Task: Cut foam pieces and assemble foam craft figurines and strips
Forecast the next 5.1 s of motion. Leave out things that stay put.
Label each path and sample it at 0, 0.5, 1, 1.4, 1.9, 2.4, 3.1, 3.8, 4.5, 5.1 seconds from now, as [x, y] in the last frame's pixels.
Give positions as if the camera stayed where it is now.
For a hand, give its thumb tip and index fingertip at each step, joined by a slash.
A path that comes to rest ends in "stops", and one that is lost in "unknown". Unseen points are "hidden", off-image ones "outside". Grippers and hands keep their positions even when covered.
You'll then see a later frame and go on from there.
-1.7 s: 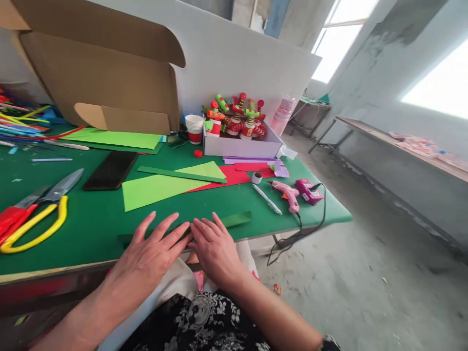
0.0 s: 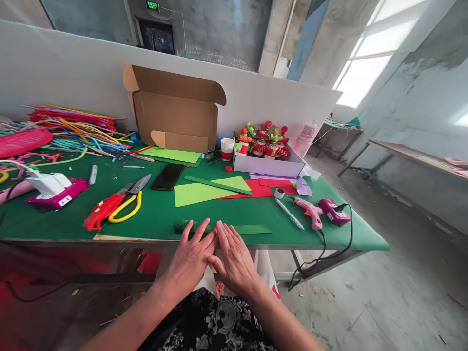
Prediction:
left hand: [209, 247]/[226, 235] [178, 225]/[176, 228] [174, 226]/[171, 237] [166, 236]/[177, 237] [174, 225]/[173, 234] [171, 229]/[173, 235] [156, 226]/[157, 234] [214, 260]/[208, 231] [189, 250]/[190, 219] [192, 256]/[195, 226]
right hand: [204, 259]/[213, 224] [203, 261]/[210, 229] [202, 262]/[210, 229] [202, 265]/[205, 233] [204, 266]/[208, 230] [204, 267]/[207, 231] [204, 264]/[208, 230] [208, 259]/[207, 231] [205, 259]/[207, 232] [231, 253]/[229, 231]

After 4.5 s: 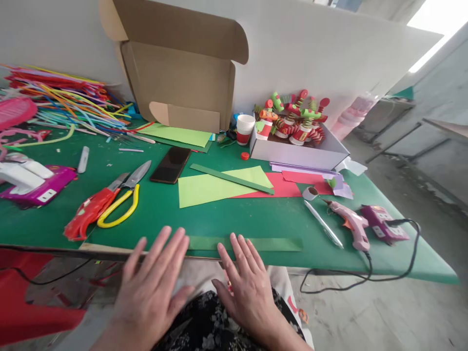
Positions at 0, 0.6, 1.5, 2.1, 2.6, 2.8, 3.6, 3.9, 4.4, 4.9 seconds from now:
wide dark green foam strip: [238, 244] [235, 245] [233, 244] [236, 246] [232, 245] [235, 245] [240, 255] [240, 253] [247, 235] [261, 247]
left hand: [194, 279]/[194, 238] [197, 276]/[202, 242] [249, 282]/[247, 245] [182, 273]/[190, 243] [180, 278]/[190, 251] [179, 274]/[192, 254] [170, 259]/[183, 271] [192, 264]/[214, 266] [192, 226]/[194, 222] [261, 273]/[262, 251]
right hand: [214, 278]/[217, 245] [245, 272]/[244, 244] [276, 267]/[275, 242] [285, 263]/[287, 239] [167, 285]/[189, 237] [187, 279]/[205, 235] [282, 267]/[290, 243] [266, 262]/[260, 242] [306, 247]/[303, 250] [305, 235]/[295, 216]

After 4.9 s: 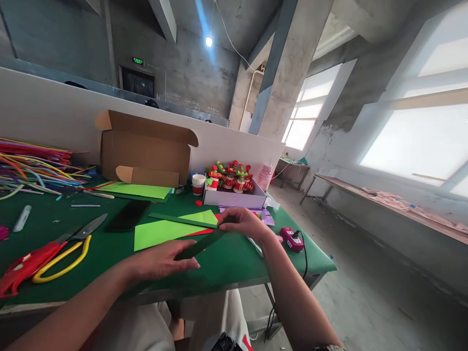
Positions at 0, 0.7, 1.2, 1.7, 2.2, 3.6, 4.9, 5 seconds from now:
wide dark green foam strip: [199, 247] [167, 219] [172, 218] [182, 234] [184, 251] [191, 224] [214, 203] [216, 203]
left hand: [198, 262]/[202, 255] [179, 200]/[184, 204] [180, 199]/[185, 206] [199, 214]/[200, 222] [206, 212]/[201, 221] [203, 215]/[199, 222] [202, 215]/[194, 223] [200, 217]/[192, 223]
right hand: [219, 228]/[219, 224] [178, 237]/[179, 221] [196, 206]/[190, 209] [194, 201]/[193, 210] [198, 201]/[195, 207] [209, 196]/[203, 201] [203, 199]/[196, 207] [210, 196]/[203, 203]

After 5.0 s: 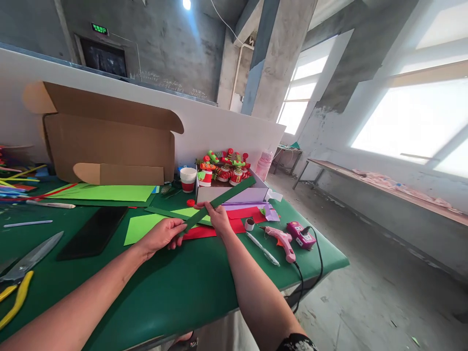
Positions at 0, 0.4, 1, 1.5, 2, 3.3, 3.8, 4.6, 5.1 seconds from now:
wide dark green foam strip: [214, 205] [213, 209] [202, 214] [207, 207] [187, 233] stops
left hand: [195, 225]/[185, 234] [190, 225]/[176, 233] [180, 227]/[167, 234] [176, 211]/[174, 221] [119, 219]/[108, 212] [24, 255]/[25, 246] [34, 278]/[36, 248] [44, 250]/[71, 229] [62, 258]/[86, 244]
right hand: [205, 197]/[196, 206] [226, 190]/[217, 196] [248, 188]/[238, 189] [198, 202]/[190, 210] [176, 231]/[179, 242] stops

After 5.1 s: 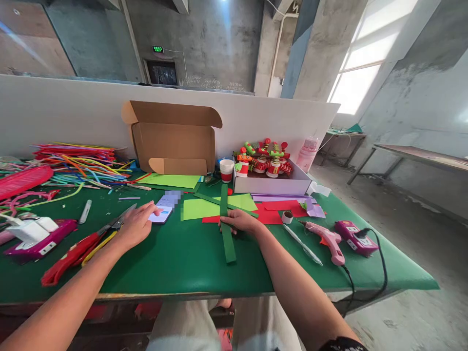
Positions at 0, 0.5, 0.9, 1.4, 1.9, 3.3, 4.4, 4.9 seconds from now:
left hand: [146, 224]/[158, 216] [145, 219]/[158, 214] [146, 221]/[160, 214] [144, 220]/[157, 212] [148, 212]/[160, 206] [158, 200]/[169, 193] stops

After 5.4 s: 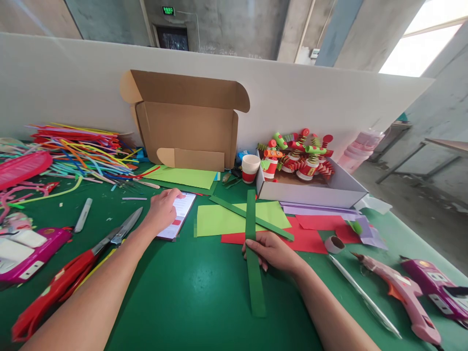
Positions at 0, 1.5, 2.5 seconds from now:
wide dark green foam strip: [252, 250] [252, 250] [257, 231]
left hand: [169, 208]/[182, 198] [161, 205]/[171, 207] [265, 217]/[266, 220]
right hand: [243, 239]/[244, 253] [243, 240]/[245, 254] [251, 235]/[253, 239]

